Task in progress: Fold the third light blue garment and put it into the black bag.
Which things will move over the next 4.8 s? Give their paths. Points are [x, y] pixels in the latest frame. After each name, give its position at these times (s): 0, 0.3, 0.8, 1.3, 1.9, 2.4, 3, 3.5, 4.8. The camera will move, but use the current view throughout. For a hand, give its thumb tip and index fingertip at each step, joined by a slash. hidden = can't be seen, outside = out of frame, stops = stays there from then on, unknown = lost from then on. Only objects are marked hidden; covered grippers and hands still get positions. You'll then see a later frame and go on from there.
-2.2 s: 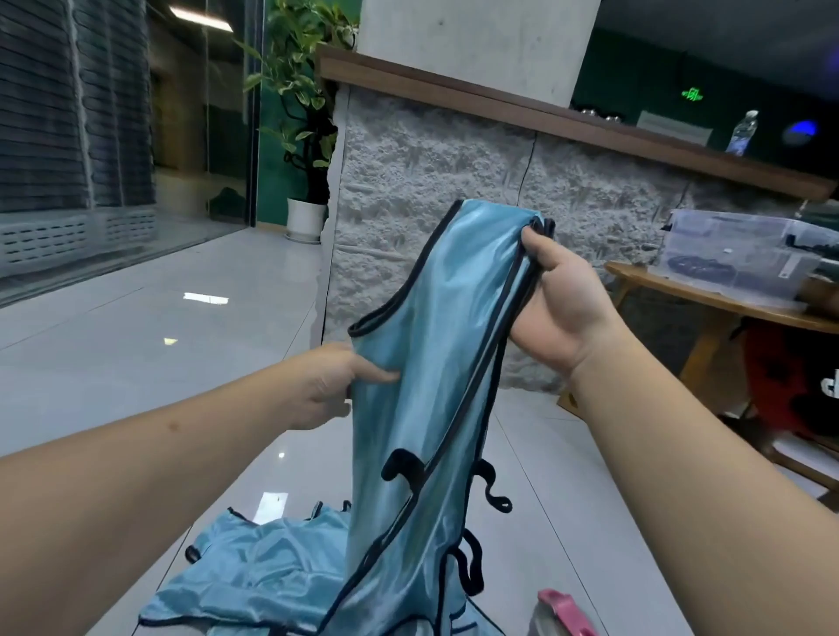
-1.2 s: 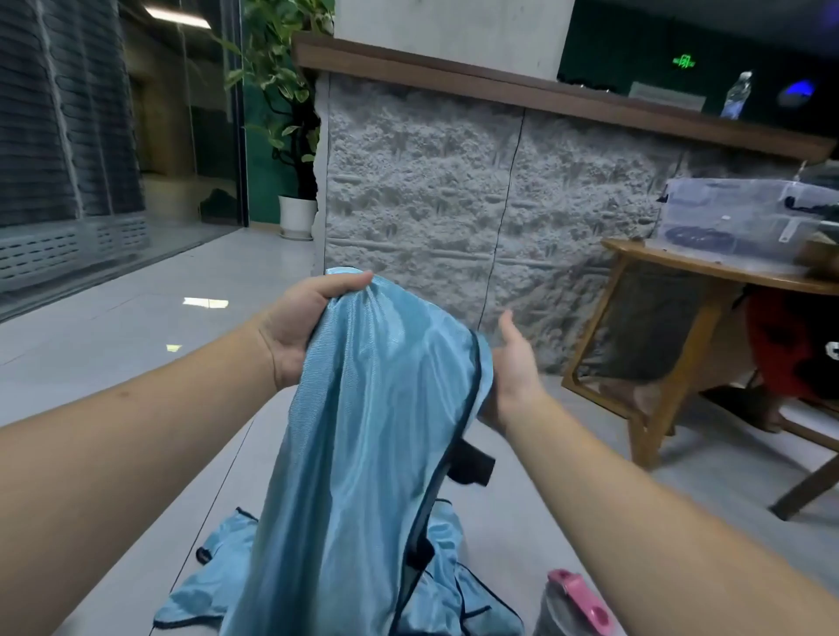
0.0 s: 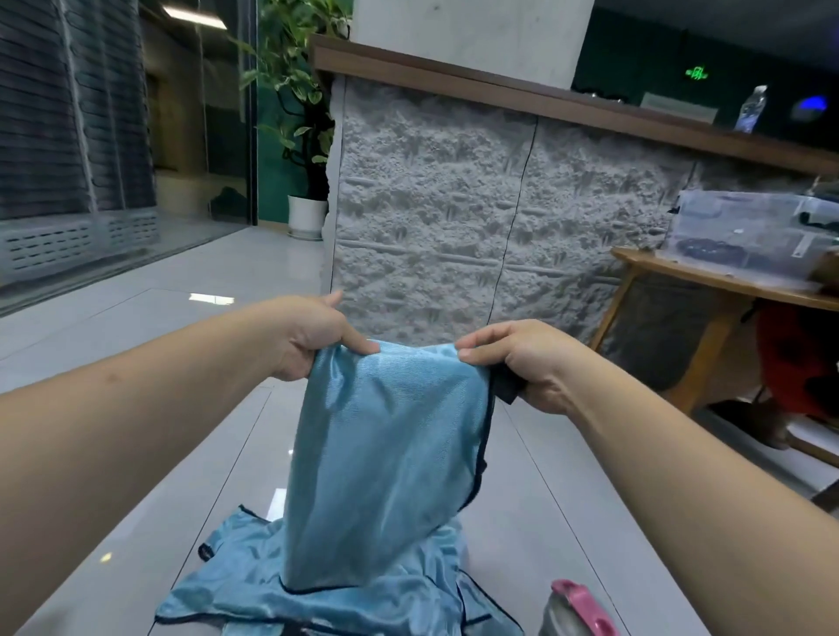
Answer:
light blue vest with black trim: [387, 452] [389, 445] [400, 493] [390, 450] [358, 418] [383, 436] [396, 435] [393, 454] [380, 469]
left hand: [371, 354]/[376, 323] [374, 346]/[388, 350] [359, 401]/[353, 391] [363, 330]/[374, 336] [352, 282]/[364, 319] [334, 303]/[371, 353] [367, 395]/[374, 390] [344, 430]/[330, 428] [376, 417]/[386, 422]
right hand: [457, 364]/[457, 356] [429, 420]/[443, 405] [473, 396]/[481, 397] [482, 375]/[467, 339] [453, 380]/[439, 351] [449, 378]/[433, 383] [451, 401]/[454, 383] [461, 413]/[471, 411] [426, 421]/[393, 432]

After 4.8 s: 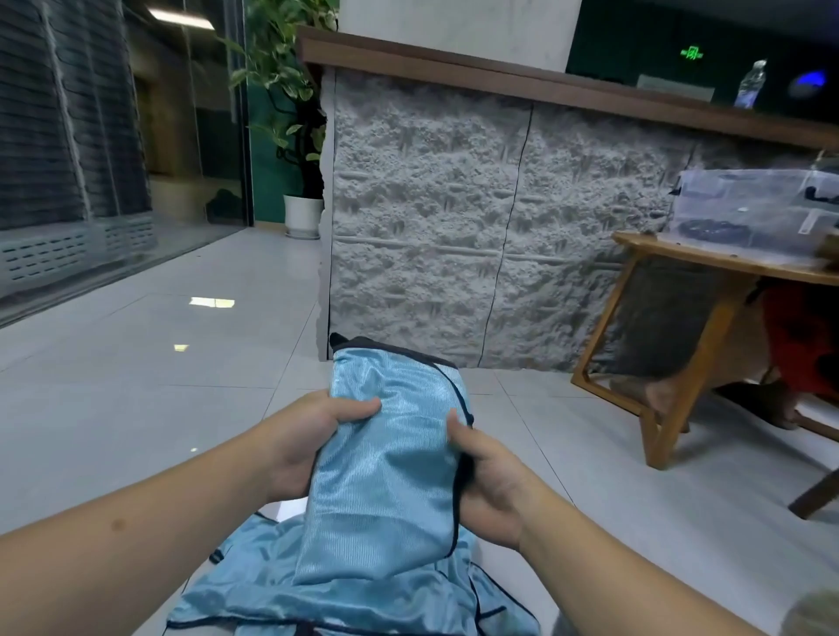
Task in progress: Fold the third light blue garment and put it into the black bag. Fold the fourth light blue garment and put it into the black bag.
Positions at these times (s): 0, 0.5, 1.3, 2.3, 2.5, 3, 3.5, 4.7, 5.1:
light blue vest with black trim: [387, 466] [397, 447] [391, 525] outside outside outside outside outside outside
light blue vest with black trim: [354, 597] [354, 597] [354, 597] [354, 597] [354, 597] [354, 597] [354, 597] [348, 579] [332, 582]
left hand: [381, 412]/[392, 417] [364, 453]/[381, 425] [357, 520]/[364, 500] outside outside outside outside [324, 608]/[347, 604] [331, 571]/[345, 562]
right hand: [433, 414]/[399, 427] [431, 451]/[418, 440] [459, 458]/[430, 469] outside outside outside outside [472, 620]/[467, 617] [374, 616]/[376, 573]

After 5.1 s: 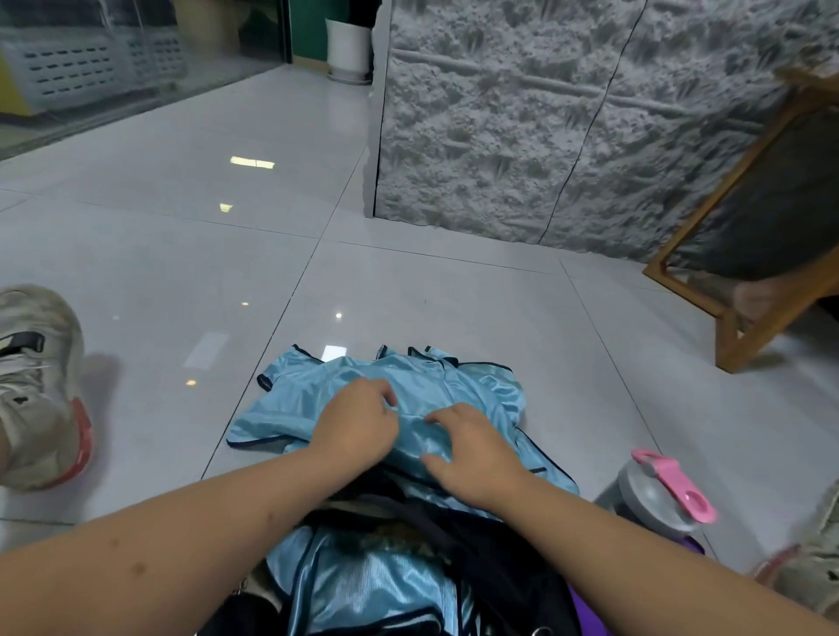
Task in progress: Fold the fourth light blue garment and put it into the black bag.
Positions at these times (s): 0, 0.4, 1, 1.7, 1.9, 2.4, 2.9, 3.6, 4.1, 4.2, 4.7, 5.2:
light blue vest with black trim: [406, 413] [375, 407] [407, 374] [464, 396] [457, 401] [470, 427] [438, 389] [495, 368] [468, 361] [461, 359] [448, 350] [453, 345]
left hand: [380, 409]/[395, 404] [297, 416]/[282, 397] [442, 410]/[457, 410] [408, 419]/[372, 424] [407, 369]/[387, 419] [459, 396]/[450, 395] [434, 260]/[430, 275] [496, 247]/[436, 315] [471, 262]/[470, 273] [461, 249]/[462, 266] [425, 195]/[409, 249] [399, 249]/[409, 242]
right hand: [423, 455]/[425, 419] [397, 435]/[399, 408] [435, 350]/[426, 362] [491, 305]/[485, 311] [488, 328]/[476, 329] [477, 314]/[452, 335] [487, 455]/[489, 450] [504, 265]/[488, 259] [477, 265]/[459, 293] [476, 263]/[449, 320] [524, 259]/[506, 265] [565, 176]/[568, 173]

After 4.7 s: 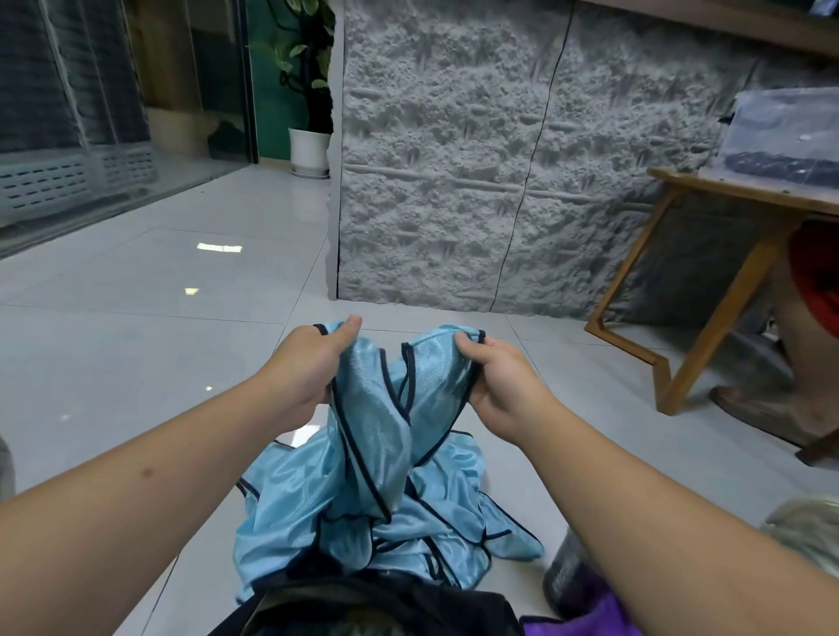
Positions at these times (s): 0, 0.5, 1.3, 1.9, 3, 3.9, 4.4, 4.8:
light blue vest with black trim: [384, 433] [382, 430] [434, 336] [423, 355] [438, 356] [419, 368] [374, 339] [373, 345]
left hand: [364, 305]/[357, 344] [347, 348]/[355, 341] [309, 83]/[312, 35] [262, 108]/[260, 90] [476, 199]/[464, 178] [459, 169]/[429, 178] [405, 95]/[379, 103] [358, 80]/[340, 99]
right hand: [452, 344]/[441, 349] [469, 285]/[471, 282] [614, 72]/[603, 54] [647, 121]/[620, 133] [459, 203]/[467, 177] [456, 197]/[441, 223] [406, 315]/[418, 304] [425, 320]/[454, 331]

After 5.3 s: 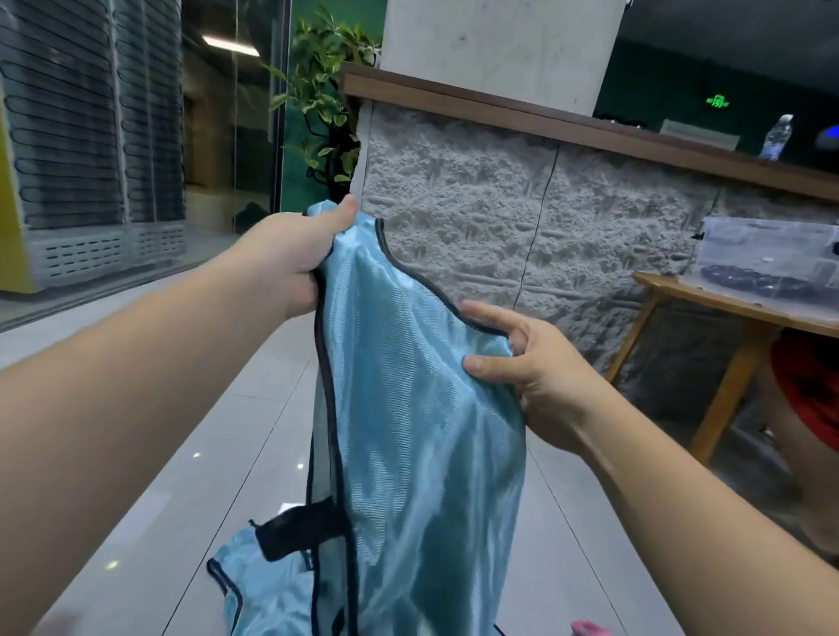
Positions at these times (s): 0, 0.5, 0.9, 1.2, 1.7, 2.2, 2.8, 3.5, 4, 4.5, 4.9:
light blue vest with black trim: [413, 439] [374, 457] [424, 466] [435, 462] [432, 486] [375, 484] [410, 493] [402, 499] [393, 491] [390, 516] [392, 478]
left hand: [362, 200]/[355, 230] [344, 232]/[356, 272] [299, 298]/[345, 331] [338, 337]/[400, 383] [422, 415]/[431, 400] [386, 365]/[398, 388] [359, 397]/[366, 387] [343, 433]/[366, 422] [337, 394]/[340, 389] [315, 353]/[387, 409] [378, 421]/[399, 419]
right hand: [461, 372]/[453, 317] [425, 437]/[402, 427] [448, 359]/[426, 358] [478, 337]/[457, 335] [497, 374]/[476, 363] [446, 368]/[470, 339] [474, 377]/[467, 357] [484, 394]/[465, 379] [471, 382]/[462, 398] [477, 406]/[468, 400] [489, 369]/[466, 372]

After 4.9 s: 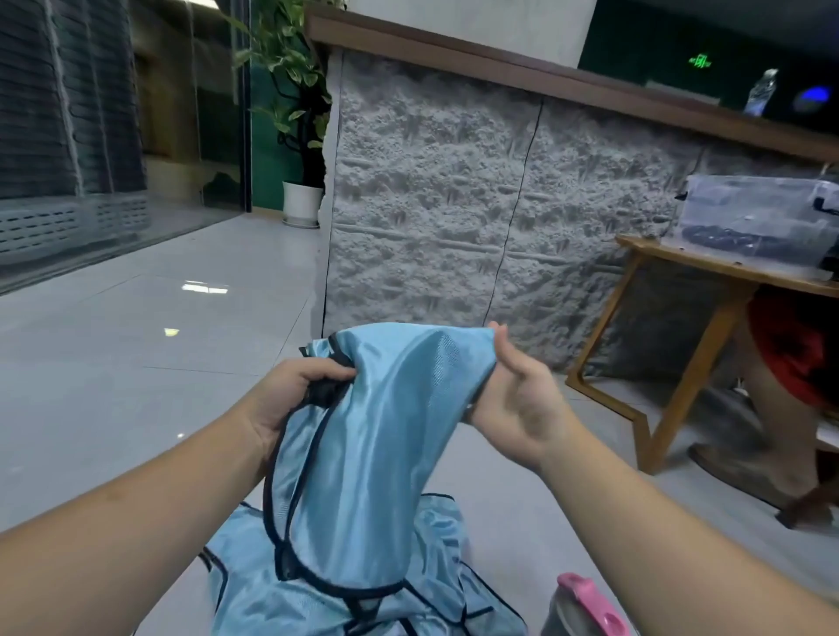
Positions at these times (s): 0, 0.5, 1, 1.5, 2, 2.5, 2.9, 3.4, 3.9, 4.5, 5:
light blue vest with black trim: [374, 446] [403, 447] [404, 443] [394, 457] [388, 477] [386, 446] [380, 462] [386, 442] [392, 502] [356, 551] outside
left hand: [357, 387]/[379, 384] [340, 402]/[355, 394] [376, 392]/[358, 405] [334, 437]/[315, 420] [344, 500]/[378, 475] [373, 427]/[385, 414] [373, 439]/[378, 421] [349, 441]/[361, 425] [362, 491]/[368, 449] [326, 530]/[327, 466] outside
right hand: [474, 328]/[450, 334] [449, 367]/[472, 320] [453, 380]/[436, 354] [457, 410]/[455, 417] [415, 365]/[408, 357] [420, 368]/[423, 420] [400, 441]/[388, 452] [419, 439]/[405, 426] [427, 447]/[418, 449] [388, 545]/[390, 526] outside

